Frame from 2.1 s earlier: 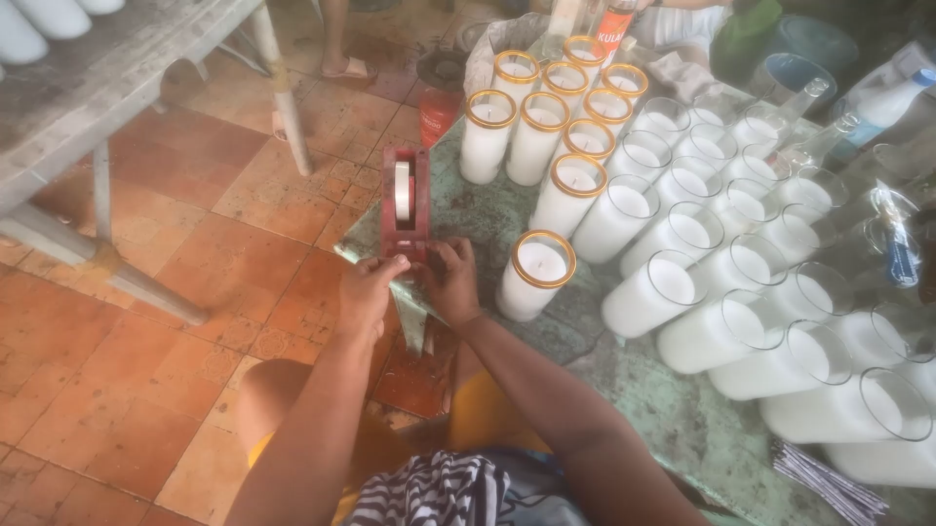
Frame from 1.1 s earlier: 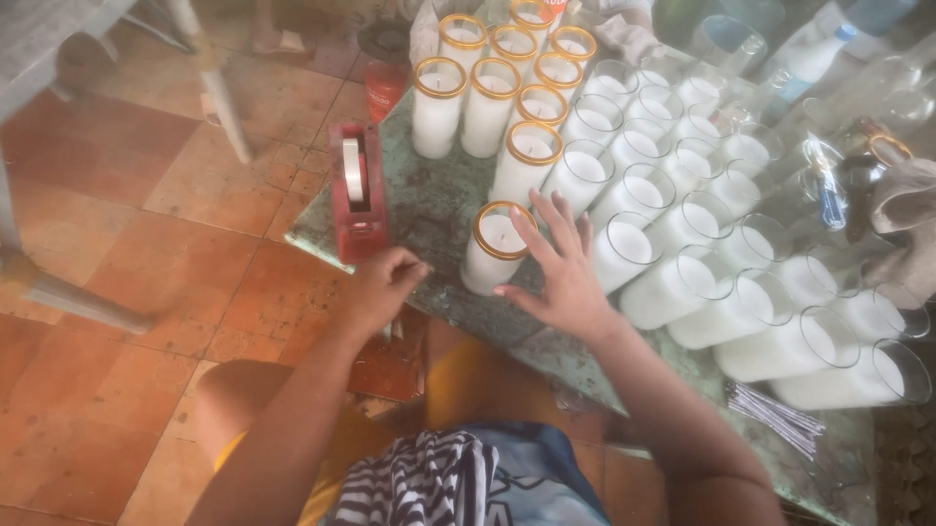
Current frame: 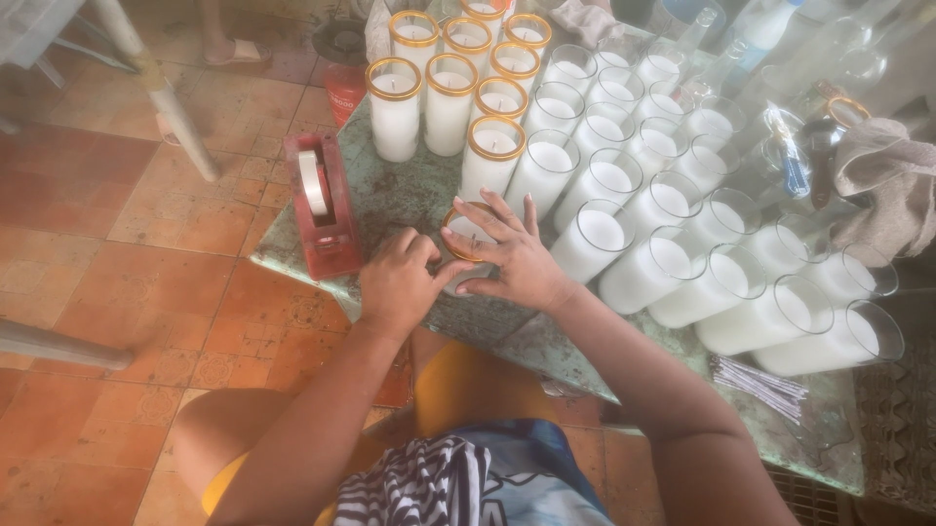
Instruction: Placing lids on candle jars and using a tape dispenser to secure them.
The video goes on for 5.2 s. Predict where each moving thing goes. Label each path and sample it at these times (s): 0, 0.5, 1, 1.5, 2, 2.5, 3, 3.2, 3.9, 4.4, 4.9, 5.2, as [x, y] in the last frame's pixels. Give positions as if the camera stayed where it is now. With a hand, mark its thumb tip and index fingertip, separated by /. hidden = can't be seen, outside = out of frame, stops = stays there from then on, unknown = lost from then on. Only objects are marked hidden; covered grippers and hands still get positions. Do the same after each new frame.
left hand: [466, 265]/[429, 262] [458, 261]/[434, 187] [462, 254]/[449, 199] [438, 247]/[450, 200] [435, 230]/[423, 200] [382, 153]/[426, 145] [294, 204]/[272, 208] [314, 215]/[313, 233] [318, 265]/[324, 277] [330, 256]/[337, 266] [402, 285]/[397, 290] [438, 287]/[424, 289]
right hand: [456, 293]/[441, 238] [456, 292]/[443, 245] [464, 262]/[485, 199] [472, 267]/[481, 200] [466, 273]/[483, 228] [425, 282]/[481, 221] [383, 331]/[397, 281] [341, 269]/[357, 229] [339, 259]/[346, 244] [360, 304]/[355, 266] [469, 294]/[445, 220] [458, 301]/[425, 241]

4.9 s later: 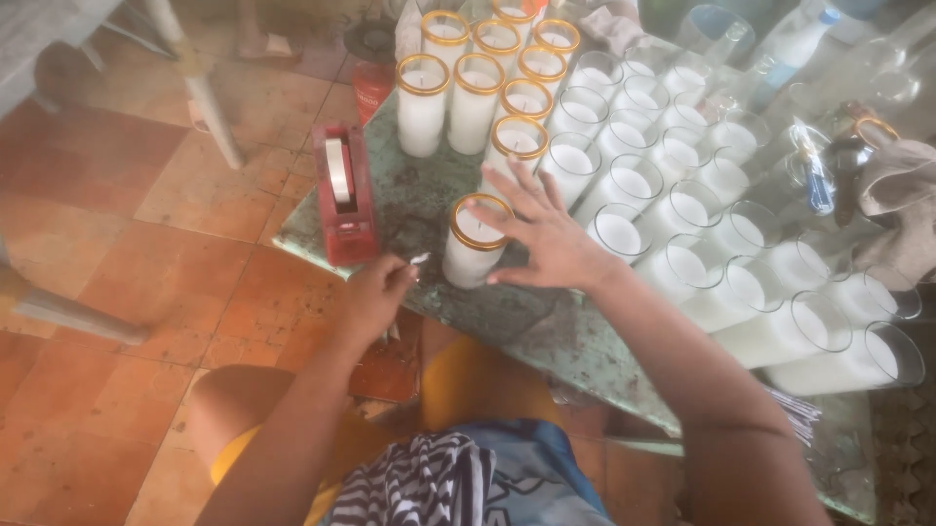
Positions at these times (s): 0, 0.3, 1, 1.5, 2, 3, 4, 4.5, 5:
white candle jar with gold lid: [474, 241] [473, 242] [481, 237] [481, 237] [480, 243] [478, 246] [476, 251] [458, 151] [472, 142]
left hand: [419, 273]/[414, 278] [455, 276]/[441, 277] [476, 257]/[457, 261] [478, 253]/[452, 259] [485, 252]/[471, 210] [474, 249]/[466, 204] [497, 294]/[455, 224] [475, 185]/[451, 138] [457, 76]/[452, 57]
right hand: [485, 284]/[467, 209] [473, 291]/[445, 230] [470, 294]/[450, 223] [468, 290]/[450, 228] [474, 289]/[455, 237] [475, 272]/[530, 180] [500, 272]/[502, 220] [480, 245]/[473, 221] [466, 243]/[456, 230]

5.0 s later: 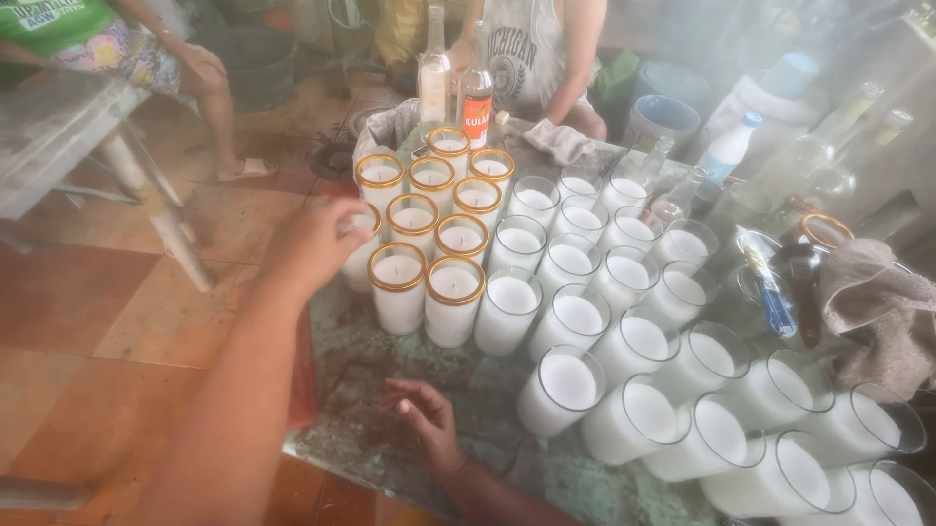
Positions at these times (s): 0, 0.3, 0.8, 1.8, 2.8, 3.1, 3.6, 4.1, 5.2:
white candle jar with gold lid: [398, 288] [398, 288] [398, 288] [398, 288] [398, 288] [398, 288] [398, 288] [398, 288] [416, 228]
white candle jar with gold lid: [412, 225] [417, 227] [414, 231] [469, 406] stops
left hand: [368, 233]/[365, 213] [427, 244]/[431, 168] [425, 247]/[446, 177] [460, 430]/[517, 359] [442, 197]/[435, 133] [443, 199]/[442, 139] [447, 195]/[445, 140] [426, 163]/[434, 131] [419, 257]/[410, 277]
right hand: [398, 402]/[389, 384] [400, 408]/[387, 390] [388, 414]/[378, 394] outside/[336, 517] unknown

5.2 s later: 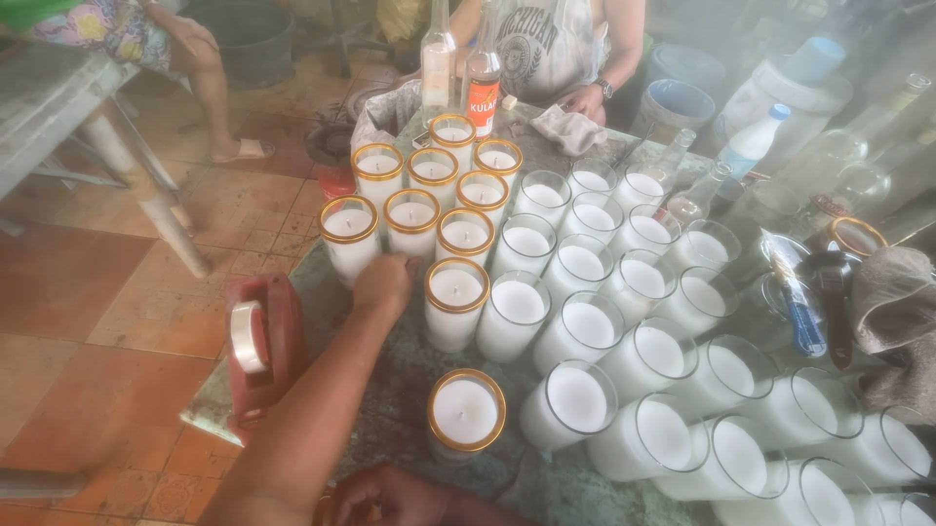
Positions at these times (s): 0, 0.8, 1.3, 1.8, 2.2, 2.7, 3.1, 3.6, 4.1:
left hand: [416, 257]/[405, 278] [249, 524]/[265, 505] [300, 417]/[214, 389] [301, 418]/[242, 408] [310, 409]/[244, 400] [307, 416]/[234, 410] [310, 412]/[251, 404] [253, 461]/[165, 417] outside
right hand: outside outside [526, 499]/[570, 440] [838, 505]/outside [695, 439]/[787, 390] [359, 337]/[415, 245] [243, 397]/[295, 273] [362, 446]/[386, 353] [366, 446]/[389, 372]

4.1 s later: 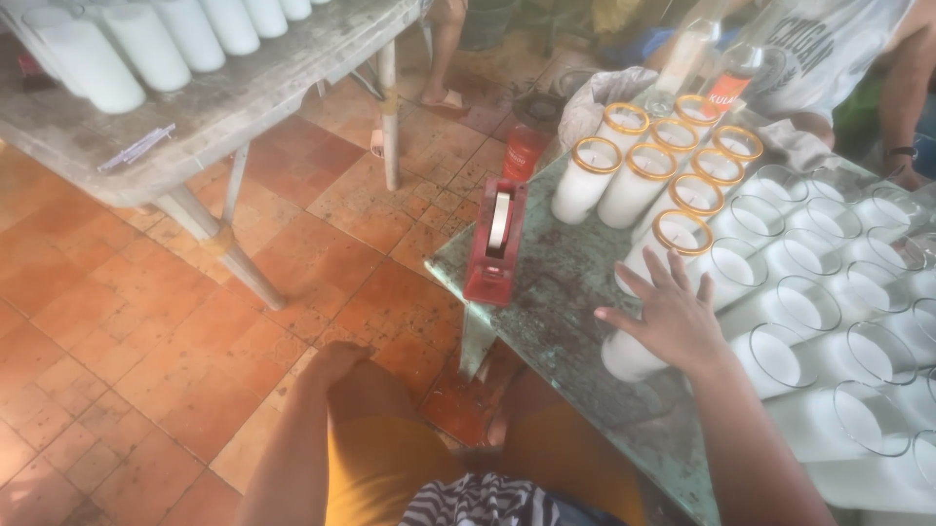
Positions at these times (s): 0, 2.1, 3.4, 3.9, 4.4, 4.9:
white candle jar with gold lid: [632, 354] [632, 354] [652, 334] [627, 319] stops
left hand: [372, 348]/[367, 354] [356, 372]/[347, 367] [510, 299]/[462, 247] [521, 285]/[483, 245] [479, 242]/[481, 250] [503, 249]/[492, 254]

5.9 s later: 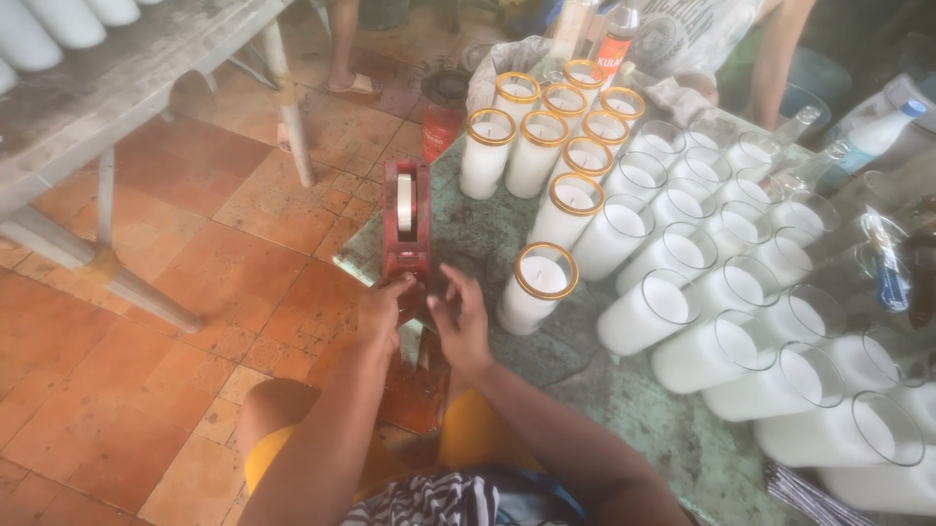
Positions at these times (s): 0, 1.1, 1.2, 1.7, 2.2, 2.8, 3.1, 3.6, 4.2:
left hand: [410, 275]/[408, 277] [533, 307]/[518, 306] [530, 306]/[517, 304] [534, 302]/[512, 299] [542, 303]/[512, 245] [531, 301]/[508, 295] [532, 307]/[511, 303] [534, 294]/[510, 283] [544, 314]/[516, 217]
right hand: [434, 300]/[442, 271] [517, 326]/[513, 267] [516, 327]/[513, 268] [518, 321]/[515, 267] [517, 325]/[516, 273] stops

